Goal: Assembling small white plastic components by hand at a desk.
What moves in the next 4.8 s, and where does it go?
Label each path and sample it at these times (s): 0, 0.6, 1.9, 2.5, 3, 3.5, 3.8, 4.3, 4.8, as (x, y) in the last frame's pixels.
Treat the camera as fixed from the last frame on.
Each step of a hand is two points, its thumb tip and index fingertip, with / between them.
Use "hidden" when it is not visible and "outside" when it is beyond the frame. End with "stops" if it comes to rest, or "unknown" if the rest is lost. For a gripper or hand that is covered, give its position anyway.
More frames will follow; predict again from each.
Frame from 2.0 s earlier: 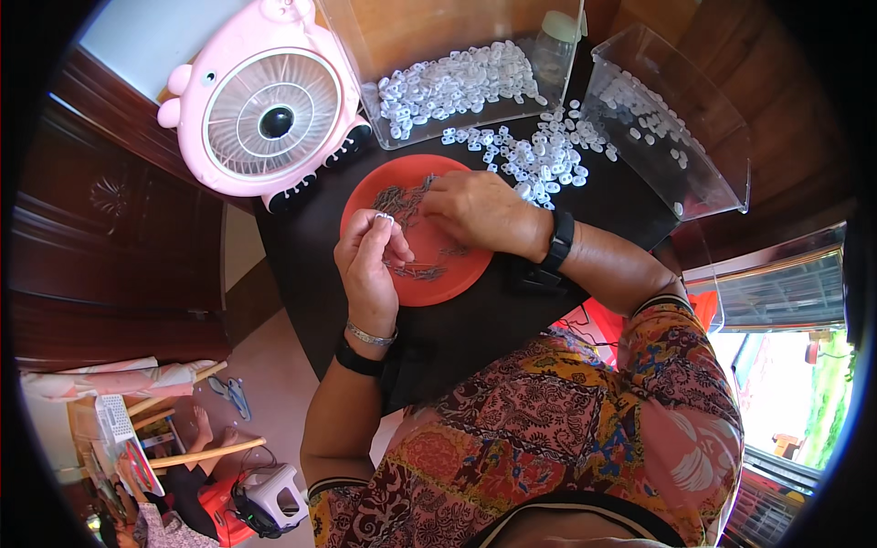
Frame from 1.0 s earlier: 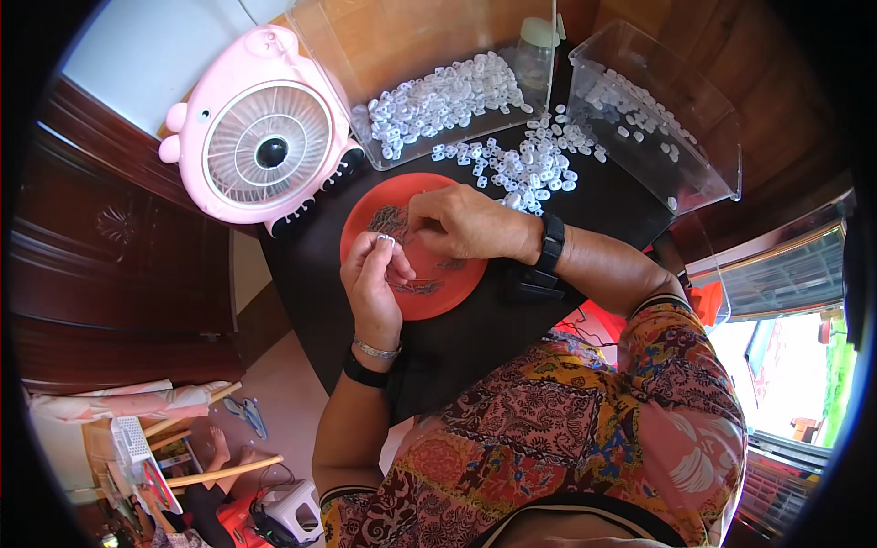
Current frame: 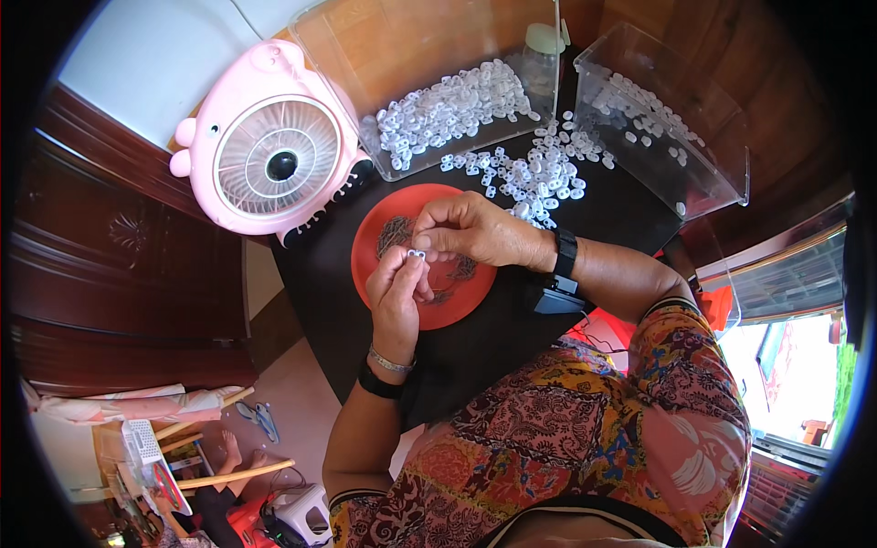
white plastic two-hole insert: (417, 253) (422, 256) (387, 249) (394, 247) (395, 247) (396, 246) (395, 246) (419, 252) (428, 258)
white plastic oval shell: hidden hidden hidden hidden hidden hidden hidden (431, 223) (424, 248)
left hand: (414, 254)/(424, 270) (419, 257)/(427, 273) (381, 251)/(394, 262) (389, 248)/(402, 262) (390, 250)/(401, 265) (391, 249)/(402, 264) (392, 249)/(403, 264) (415, 254)/(425, 269) (422, 261)/(433, 274)
right hand: (419, 245)/(419, 251) (422, 249)/(427, 250) (461, 164)/(459, 162) (453, 225)/(456, 220) (486, 145)/(494, 145) (522, 162)/(524, 156) (494, 169)/(498, 162) (434, 220)/(430, 225) (429, 246)/(424, 250)

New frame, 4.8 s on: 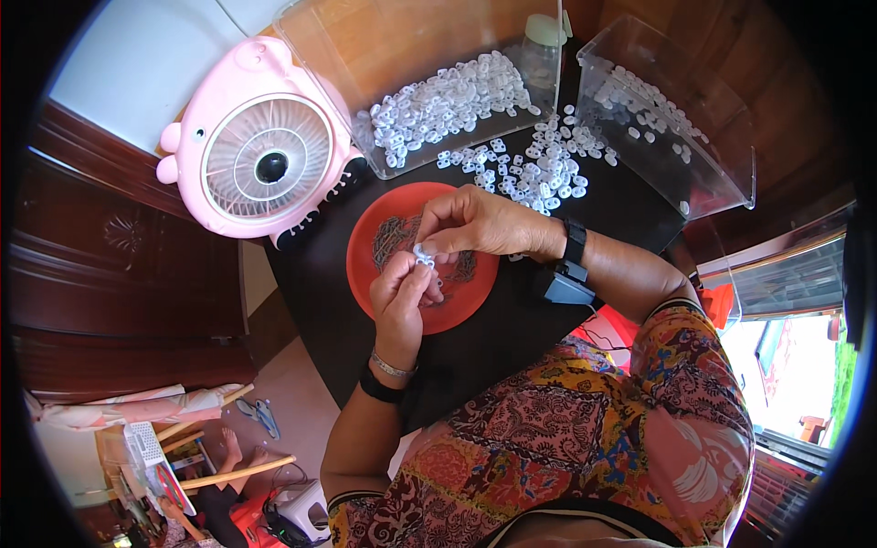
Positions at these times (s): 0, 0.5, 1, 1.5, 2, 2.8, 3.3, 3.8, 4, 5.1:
left hand: (419, 264)/(430, 277) (410, 266)/(421, 278) (409, 268)/(422, 282) (415, 262)/(421, 279) (416, 263)/(424, 280) (418, 267)/(426, 281) (418, 268)/(426, 282) (420, 266)/(428, 280) (419, 264)/(427, 279) (406, 257)/(426, 257)
right hand: (425, 249)/(421, 252) (429, 258)/(409, 249) (429, 265)/(420, 255) (428, 237)/(414, 234) (428, 242)/(416, 237) (432, 248)/(418, 240) (430, 242)/(416, 242) (430, 249)/(419, 248) (430, 254)/(419, 250) (431, 274)/(412, 257)

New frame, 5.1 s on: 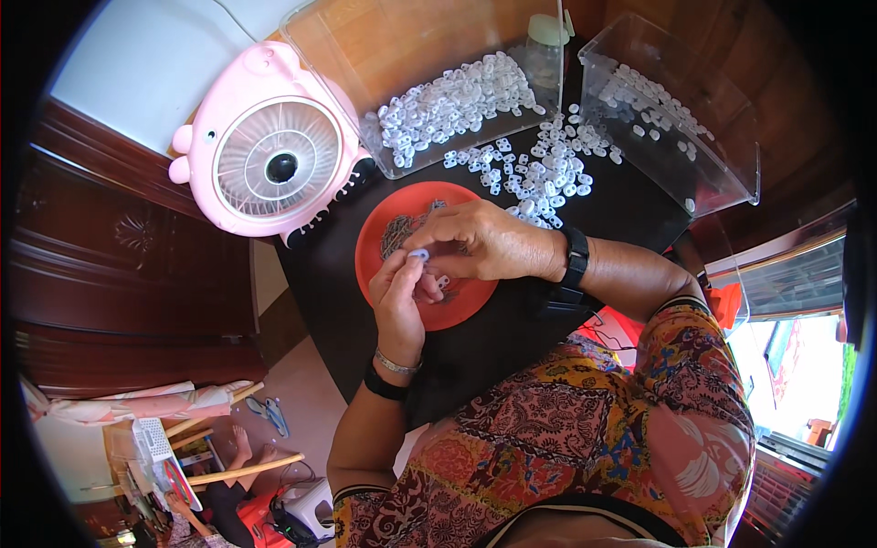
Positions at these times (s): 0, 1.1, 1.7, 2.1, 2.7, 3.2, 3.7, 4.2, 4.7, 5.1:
white plastic two-hole insert: (418, 256) (412, 251) (416, 255) (418, 257) (423, 262) (424, 273) (423, 275) (418, 267) (423, 267) (426, 273)
white plastic oval shell: (418, 253) (412, 248) (416, 252) (418, 255) (423, 261) (424, 270) (423, 272) (420, 264) (423, 264) (427, 272)
left hand: (413, 255)/(432, 255) (405, 254)/(421, 260) (414, 259)/(423, 268) (418, 264)/(421, 279) (416, 270)/(433, 266) (412, 273)/(425, 291) (412, 273)/(422, 292) (413, 273)/(421, 283) (416, 269)/(427, 283) (417, 273)/(424, 296)
right hand: (437, 271)/(418, 254) (430, 266)/(434, 255) (435, 260)/(437, 255) (435, 262)/(439, 258) (438, 283)/(418, 259) (441, 295)/(425, 272) (439, 297)/(423, 275) (433, 287)/(416, 266) (435, 291)/(411, 263) (439, 299)/(424, 277)

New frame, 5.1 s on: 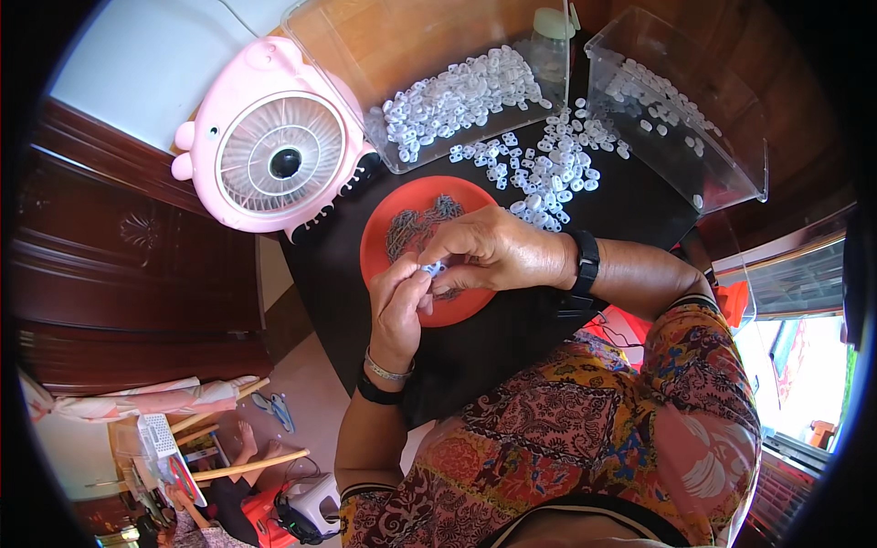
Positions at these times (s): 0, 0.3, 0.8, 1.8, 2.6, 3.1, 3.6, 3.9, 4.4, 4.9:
white plastic two-hole insert: (432, 269) (435, 278) (435, 286) (435, 273) (428, 265) (420, 218) hidden hidden hidden hidden
white plastic oval shell: (433, 267) (436, 276) (436, 285) (435, 272) (428, 263) (420, 218) hidden hidden hidden hidden
left hand: (423, 269)/(429, 291) (425, 278)/(429, 302) (425, 287)/(431, 305) (425, 275)/(427, 294) (414, 260)/(415, 288) (390, 259)/(412, 278) (404, 256)/(413, 280) (404, 251)/(412, 274) (416, 253)/(422, 278) (422, 252)/(431, 272)
right hand: (445, 295)/(430, 272) (447, 302)/(434, 279) (448, 307)/(441, 284) (445, 295)/(436, 269) (444, 284)/(431, 267) (442, 236)/(437, 208) (623, 58)/(622, 39) (547, 145)/(550, 142) (537, 168)/(534, 157) (512, 152)/(515, 151)

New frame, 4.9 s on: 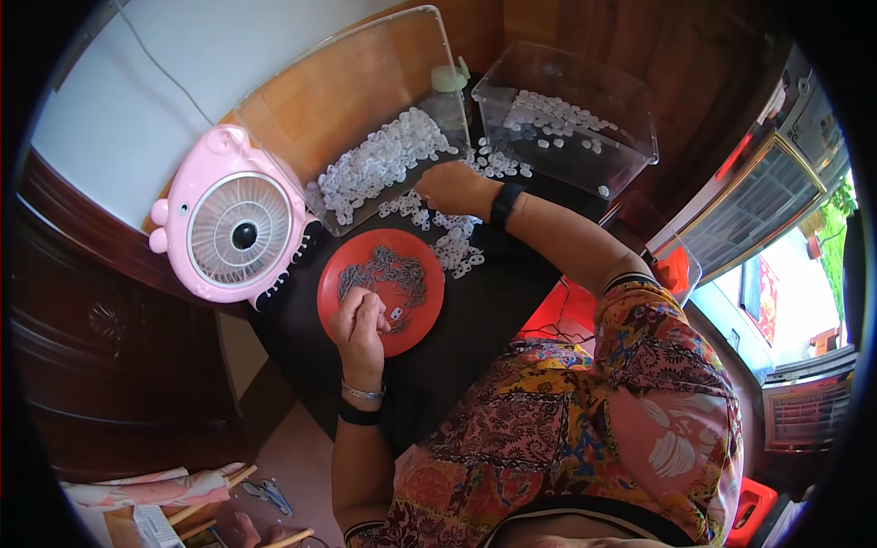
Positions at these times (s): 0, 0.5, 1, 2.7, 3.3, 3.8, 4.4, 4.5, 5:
white plastic two-hole insert: (396, 314) (396, 314) (396, 314) (358, 286) (359, 289) (361, 292) (355, 292) (356, 292) (363, 293)
left hand: (369, 294)/(379, 310) (357, 287)/(370, 304) (338, 287)/(352, 302) (349, 287)/(368, 294) (354, 285)/(365, 295) (358, 295)/(366, 302) stops
right hand: (432, 200)/(435, 198) (434, 197)/(428, 195) (404, 272)/(400, 264) (370, 285)/(355, 281) (370, 288)/(356, 278) (394, 279)/(394, 274) (375, 274)/(383, 270) (376, 275)/(384, 272) (374, 286)/(373, 282)

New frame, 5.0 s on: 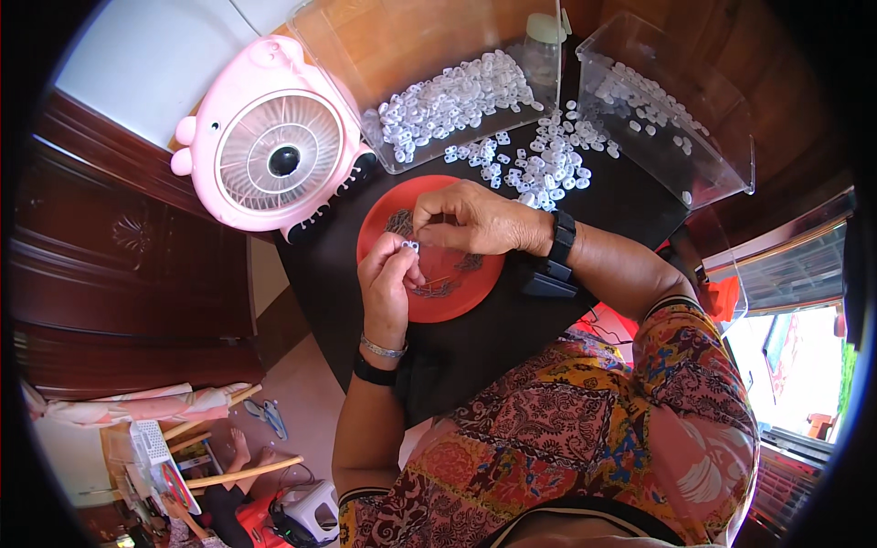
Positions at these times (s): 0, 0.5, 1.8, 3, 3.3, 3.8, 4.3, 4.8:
white plastic two-hole insert: (411, 245) (417, 251) (411, 245) (504, 291) (518, 282) (515, 271) (512, 272) (515, 278)
white plastic oval shell: hidden hidden hidden (515, 245) (514, 259) (522, 251) (524, 254) (523, 263)
small metal spring: (412, 238) hidden hidden (499, 275) (502, 270) (506, 262) (504, 264) (506, 270)
left hand: (407, 248)/(412, 260) (414, 252)/(417, 265) (407, 242)/(411, 258) (488, 284)/(491, 295) (498, 273)/(502, 282) (498, 268)/(496, 284) (498, 274)/(493, 289) (499, 277)/(494, 292)
right hand: (426, 240)/(426, 235) (423, 244)/(426, 237) (513, 183)/(509, 174) (522, 237)/(514, 234) (524, 261)/(521, 259) (531, 251)/(523, 244) (533, 257)/(526, 250) (533, 265)/(525, 255)

